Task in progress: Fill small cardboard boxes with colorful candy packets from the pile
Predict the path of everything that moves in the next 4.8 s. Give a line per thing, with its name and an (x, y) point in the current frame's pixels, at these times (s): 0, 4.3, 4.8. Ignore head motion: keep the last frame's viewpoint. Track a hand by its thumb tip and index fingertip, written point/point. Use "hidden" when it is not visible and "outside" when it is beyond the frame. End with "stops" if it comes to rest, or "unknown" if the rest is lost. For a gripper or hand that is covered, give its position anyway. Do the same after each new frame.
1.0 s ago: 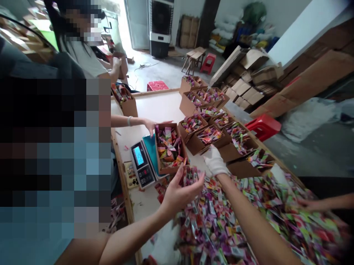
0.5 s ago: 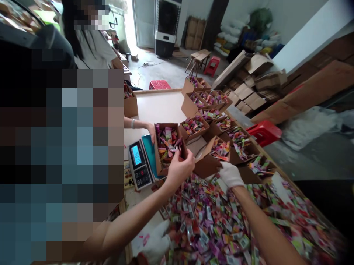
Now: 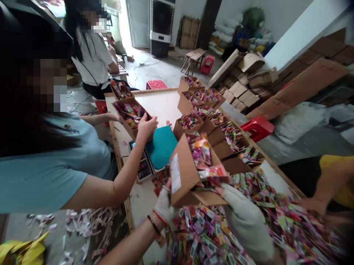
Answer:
small cardboard box of candy packets: (195, 169) (166, 136) (166, 136)
small cardboard box of candy packets: (249, 159) (267, 189) (232, 185)
right hand: (226, 202)/(215, 189) (264, 203)/(273, 209) (264, 215)/(255, 211)

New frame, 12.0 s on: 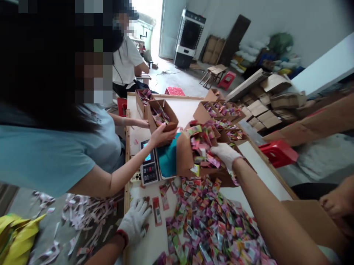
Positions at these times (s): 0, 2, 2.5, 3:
small cardboard box heaped with candy packets: (199, 149) (192, 144) (183, 143) (184, 145)
left hand: (147, 228)/(152, 209) (177, 168)/(173, 157) (155, 157)/(155, 150) (154, 210)/(156, 202)
right hand: (210, 151)/(209, 152) (201, 152)/(197, 149) (190, 148)/(192, 144) (200, 137)/(211, 121)

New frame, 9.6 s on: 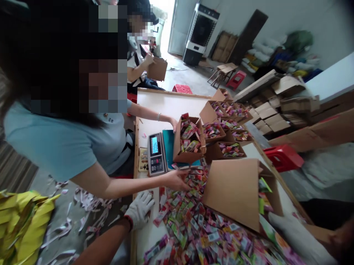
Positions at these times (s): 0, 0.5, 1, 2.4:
small cardboard box of candy packets: (246, 195) (221, 168) (202, 148) (191, 141)
left hand: (193, 169)/(197, 185) (192, 129)/(200, 132) (151, 217)/(154, 203) (150, 217)/(154, 202)

